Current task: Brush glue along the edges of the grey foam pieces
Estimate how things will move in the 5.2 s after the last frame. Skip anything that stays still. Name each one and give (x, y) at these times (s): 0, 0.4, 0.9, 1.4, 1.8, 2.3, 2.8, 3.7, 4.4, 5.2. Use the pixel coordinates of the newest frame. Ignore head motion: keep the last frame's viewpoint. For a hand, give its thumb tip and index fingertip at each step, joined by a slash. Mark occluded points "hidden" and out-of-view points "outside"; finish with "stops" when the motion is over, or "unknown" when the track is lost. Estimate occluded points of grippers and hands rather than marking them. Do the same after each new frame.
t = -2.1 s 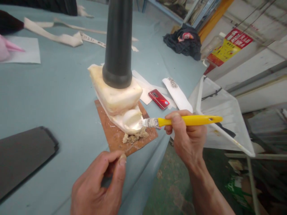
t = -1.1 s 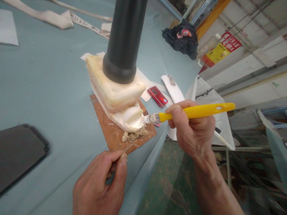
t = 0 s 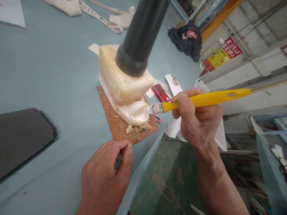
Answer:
yellow-handled glue brush: (189, 103) (184, 106) (189, 108) (185, 112) (189, 103) (193, 113) (177, 94) (177, 96) (180, 179) outside
left hand: (127, 147)/(129, 150) (127, 145)/(129, 150) (126, 146)/(128, 150) (126, 145)/(127, 148) (126, 145)/(127, 148) (126, 145)/(128, 148) (127, 145)/(129, 148) (127, 146)/(129, 148) (131, 182)/(133, 175) unknown
right hand: (177, 94)/(169, 104) (176, 99)/(170, 108) (181, 101)/(176, 113) (175, 108)/(170, 116) (177, 95)/(171, 106) (181, 105)/(179, 117) (161, 91)/(171, 108) (159, 95)/(179, 112) (179, 162)/(178, 174) outside/(189, 201)

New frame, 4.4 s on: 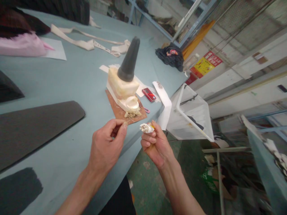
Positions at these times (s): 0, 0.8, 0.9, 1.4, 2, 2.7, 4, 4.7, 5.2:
yellow-handled glue brush: (151, 127) (157, 145) (158, 146) (170, 152) (175, 166) (178, 169) (174, 174) (179, 176) (180, 177)
left hand: (126, 125)/(128, 128) (139, 170)/(145, 173) (142, 169)/(147, 174) (140, 168)/(146, 172) (161, 184)/(157, 214) (164, 194)/(168, 202) (164, 207)/outside (166, 202)/(171, 206) (167, 203)/(169, 205)
right hand: (148, 116)/(152, 129) (160, 133)/(156, 138) (163, 136)/(157, 139) (179, 140)/(169, 146) (175, 154)/(171, 159) (182, 154)/(174, 160) (177, 157)/(171, 166) (185, 164)/(176, 167) (187, 166)/(177, 168)

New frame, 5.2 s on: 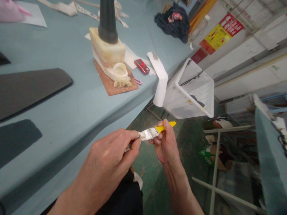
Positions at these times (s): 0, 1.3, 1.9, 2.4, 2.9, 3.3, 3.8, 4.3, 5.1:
yellow-handled glue brush: (158, 130) (164, 132) (166, 135) (286, 172) (165, 133) (166, 135) (166, 138) (243, 175) (154, 137)
left hand: (136, 140)/(140, 143) (133, 142)/(139, 145) (130, 143)/(136, 149) (130, 141)/(131, 148) (133, 144)/(140, 143) (132, 145)/(139, 144) (130, 143)/(135, 146) (120, 140)/(122, 147) (130, 141)/(138, 149)
right hand: (162, 117)/(159, 126) (174, 119)/(167, 129) (178, 124)/(167, 133) (250, 143)/(210, 145) (180, 127)/(166, 130) (182, 131)/(167, 133) (181, 137)/(165, 136) (259, 177)/(202, 163) (158, 129)/(154, 135)

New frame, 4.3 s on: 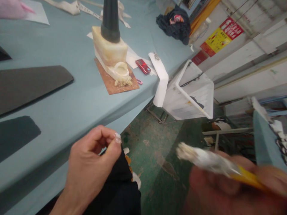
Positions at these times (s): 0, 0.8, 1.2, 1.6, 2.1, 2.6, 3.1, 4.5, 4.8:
yellow-handled glue brush: (244, 176) (154, 137) (158, 137) (158, 138) (159, 139) (162, 143) (173, 148) (238, 180) (165, 139)
left hand: (122, 138)/(123, 146) (131, 140)/(139, 148) (133, 146)/(138, 148) (130, 145)/(134, 145) (128, 142)/(132, 146) (123, 142)/(128, 148) (127, 148)/(128, 151) (125, 141)/(122, 147) (131, 144)/(132, 151)
right hand: (260, 178)/(203, 164) (159, 129)/(155, 135) (165, 127)/(161, 136) (167, 131)/(162, 139) (169, 135)/(162, 142) (175, 139)/(162, 143) (190, 147)/(180, 154) (243, 180)/(232, 185) (172, 133)/(169, 137)

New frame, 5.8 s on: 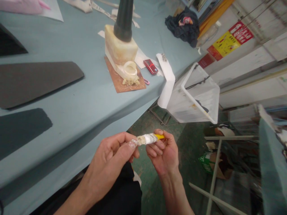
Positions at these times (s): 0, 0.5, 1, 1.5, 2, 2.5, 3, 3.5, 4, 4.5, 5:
yellow-handled glue brush: (156, 137) (180, 133) (159, 134) (156, 132) (158, 134) (161, 131) (160, 130) (161, 132) (164, 131) (164, 133) (158, 135)
left hand: (136, 140)/(137, 156) (132, 144)/(128, 154) (132, 133)/(136, 150) (137, 141)/(137, 146) (134, 140)/(133, 142) (137, 141)/(133, 142) (132, 135)/(127, 149) (126, 120)/(123, 143) (136, 133)/(127, 142) (89, 143)/(101, 168) (11, 173)/(83, 200)
right hand: (161, 130)/(160, 135) (181, 130)/(182, 136) (163, 127)/(159, 133) (162, 128)/(157, 130) (169, 128)/(161, 132) (171, 126)/(164, 131) (168, 124)/(163, 129) (168, 125)/(164, 131) (172, 124)/(168, 131) (172, 127)/(166, 131) (167, 129)/(161, 133)

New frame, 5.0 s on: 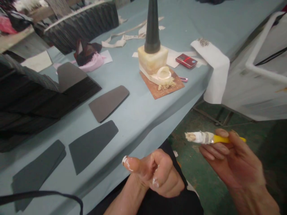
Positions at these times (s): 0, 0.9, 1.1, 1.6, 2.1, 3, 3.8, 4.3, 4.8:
yellow-handled glue brush: (214, 139) (217, 132) (222, 124) (219, 110) (212, 112) (189, 127) (211, 130) (214, 131) (200, 133)
left hand: (113, 157)/(150, 186) (162, 128)/(157, 147) (163, 122)/(158, 146) (174, 122)/(175, 124) (167, 115)/(159, 135) (183, 133)/(166, 140) (169, 116)/(174, 131) (183, 121)/(184, 135) (179, 126)/(182, 139)
right hand: (228, 132)/(219, 137) (241, 127)/(224, 133) (254, 116)/(230, 125) (255, 98)/(228, 110) (237, 102)/(219, 113) (169, 138)/(166, 135) (197, 129)/(193, 132) (192, 132)/(193, 130) (182, 135)/(179, 131)

